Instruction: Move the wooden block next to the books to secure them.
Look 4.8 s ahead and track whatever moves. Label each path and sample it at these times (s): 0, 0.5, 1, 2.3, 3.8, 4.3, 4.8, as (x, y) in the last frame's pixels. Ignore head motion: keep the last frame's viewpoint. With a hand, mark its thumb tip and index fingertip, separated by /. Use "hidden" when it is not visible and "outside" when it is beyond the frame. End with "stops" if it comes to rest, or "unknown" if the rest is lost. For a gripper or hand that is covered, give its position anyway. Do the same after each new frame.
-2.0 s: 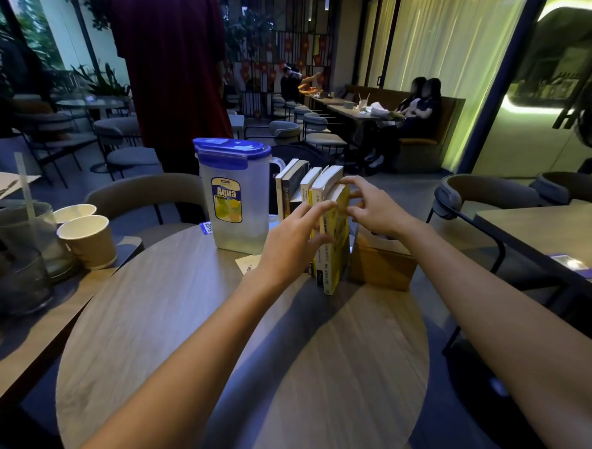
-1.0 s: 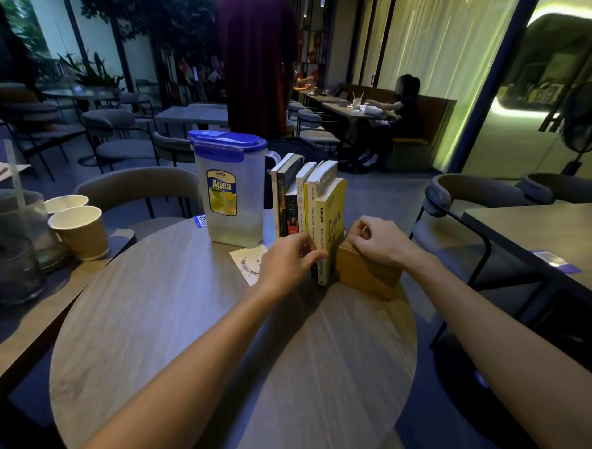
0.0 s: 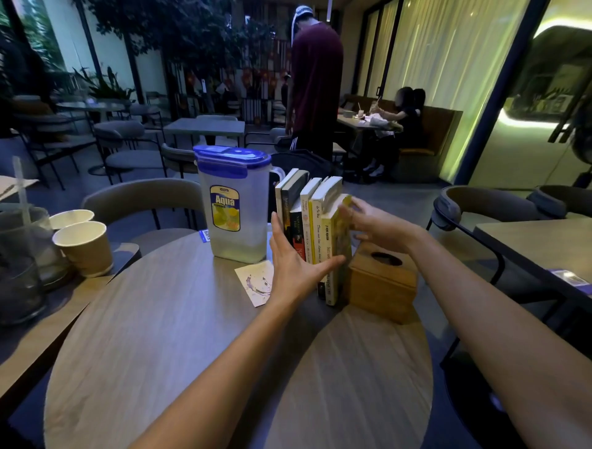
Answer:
left hand: (346, 258)/(276, 210) (345, 254)/(281, 212) (342, 253)/(288, 208) (328, 253)/(292, 213) (315, 252)/(292, 216) (298, 248)/(291, 218) (302, 257)/(290, 218)
right hand: (330, 214)/(333, 202) (341, 181)/(323, 198) (352, 176)/(325, 192) (351, 179)/(335, 197) (327, 210)/(354, 184) (321, 245)/(335, 210) (322, 249)/(338, 214)

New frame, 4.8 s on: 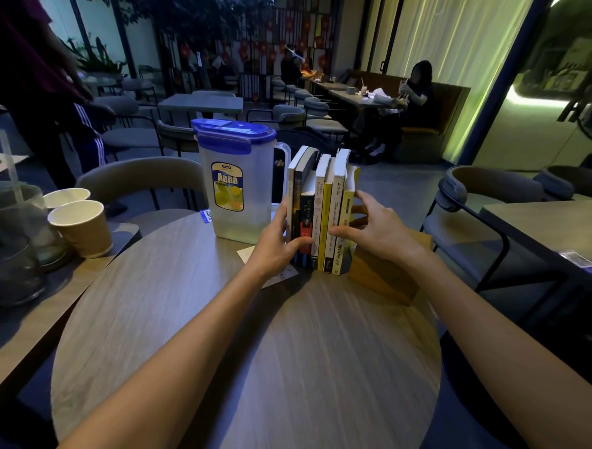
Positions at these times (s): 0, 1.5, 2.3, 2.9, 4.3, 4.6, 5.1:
wooden tissue box block: (388, 269) (375, 256) stops
left hand: (308, 238)/(296, 197) (285, 235)/(281, 200) (238, 214)/(207, 191) (252, 216)/(222, 192) (303, 244)/(298, 210) (302, 241)/(298, 212) (299, 244)/(292, 209)
right hand: (330, 229)/(347, 193) (335, 237)/(358, 221) (333, 243)/(353, 216) (334, 246)/(355, 220) (338, 219)/(341, 216) stops

